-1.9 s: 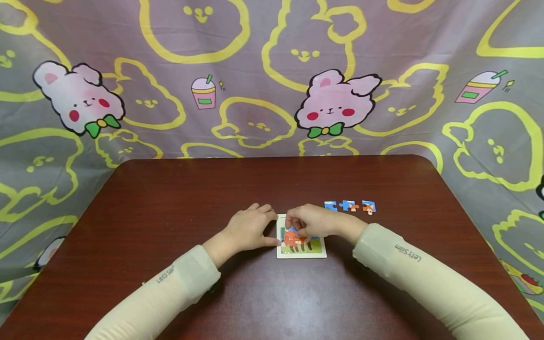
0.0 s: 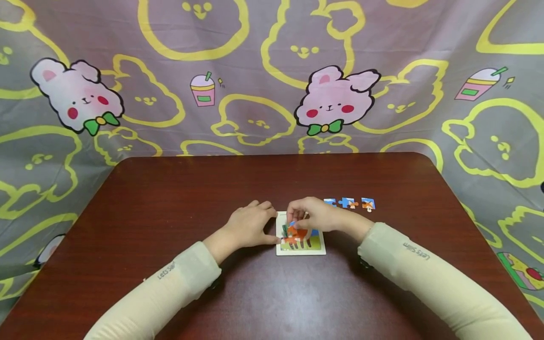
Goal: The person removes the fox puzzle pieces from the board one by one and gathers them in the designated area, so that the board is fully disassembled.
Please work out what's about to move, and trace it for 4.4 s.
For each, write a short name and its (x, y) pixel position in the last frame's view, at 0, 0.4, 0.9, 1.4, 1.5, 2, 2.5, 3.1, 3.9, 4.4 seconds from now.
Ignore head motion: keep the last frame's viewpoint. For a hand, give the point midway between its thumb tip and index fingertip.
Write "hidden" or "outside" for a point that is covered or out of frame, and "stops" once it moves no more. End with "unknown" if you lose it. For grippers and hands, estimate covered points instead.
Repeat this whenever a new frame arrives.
orange and green fox tail puzzle piece: (291, 230) (301, 225) (324, 220) (333, 221) stops
right hand: (292, 226) (303, 220) (325, 216) (335, 218) (336, 218) (338, 218) (321, 220) (301, 230) stops

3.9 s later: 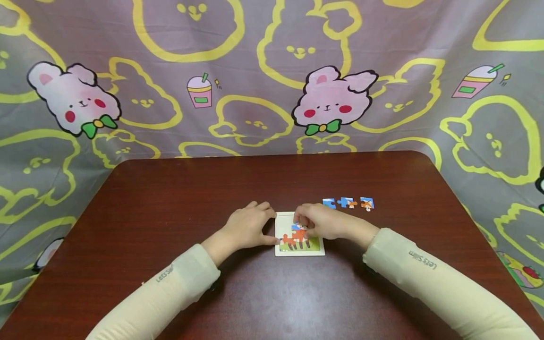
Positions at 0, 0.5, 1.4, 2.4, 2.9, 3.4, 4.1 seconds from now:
orange and blue fox body puzzle piece: (299, 232) (299, 230) (297, 230) (313, 225) (327, 222) (341, 221) (353, 223)
right hand: (300, 231) (298, 229) (296, 225) (312, 219) (326, 215) (341, 213) (353, 214)

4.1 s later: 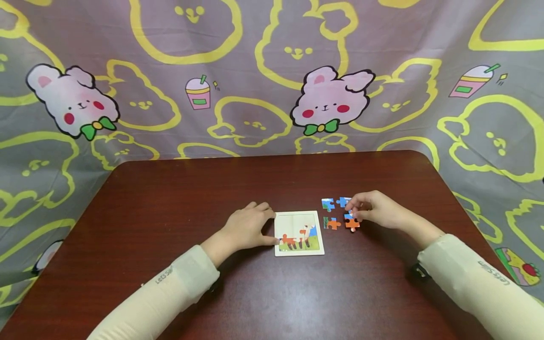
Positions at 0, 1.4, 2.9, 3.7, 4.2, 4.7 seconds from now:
right hand: (351, 214) (320, 220) (308, 235) (309, 232) (309, 230) (316, 226)

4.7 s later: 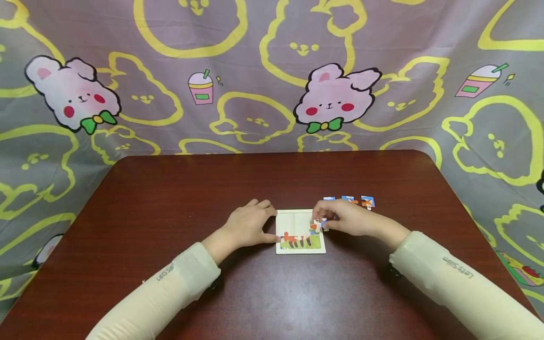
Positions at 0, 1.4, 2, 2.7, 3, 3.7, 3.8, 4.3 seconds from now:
white and blue fox face puzzle piece: (319, 225) (359, 216) (372, 219) stops
right hand: (319, 225) (358, 213) (370, 216) (375, 218) (376, 215) (342, 213) (336, 214) (308, 226)

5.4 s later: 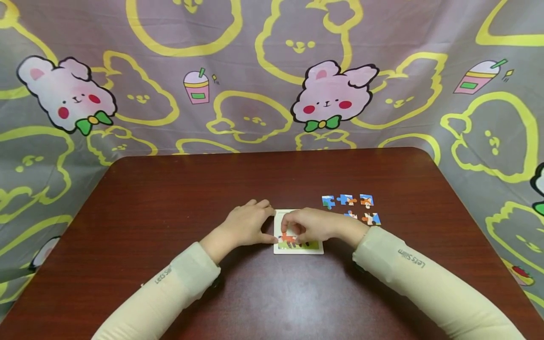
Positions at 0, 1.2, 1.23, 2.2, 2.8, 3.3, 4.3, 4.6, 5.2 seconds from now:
orange and light green corner puzzle piece: (286, 242) (286, 241) (286, 241) (288, 240) (310, 234) (330, 234) (338, 240) (338, 241) (339, 244)
right hand: (290, 239) (288, 238) (287, 238) (289, 235) (312, 228) (333, 227) (337, 234) (336, 231) (305, 238)

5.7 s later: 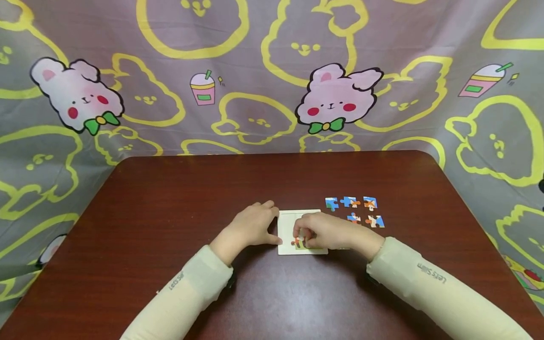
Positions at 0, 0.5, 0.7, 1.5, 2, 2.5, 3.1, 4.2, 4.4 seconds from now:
green fox legs puzzle piece: (301, 244) (301, 244) (301, 243) (301, 243) (303, 241) (312, 236) (328, 231) (358, 235) (361, 238)
right hand: (303, 242) (304, 242) (305, 242) (301, 242) (303, 238) (312, 232) (327, 228) (358, 231) (361, 236)

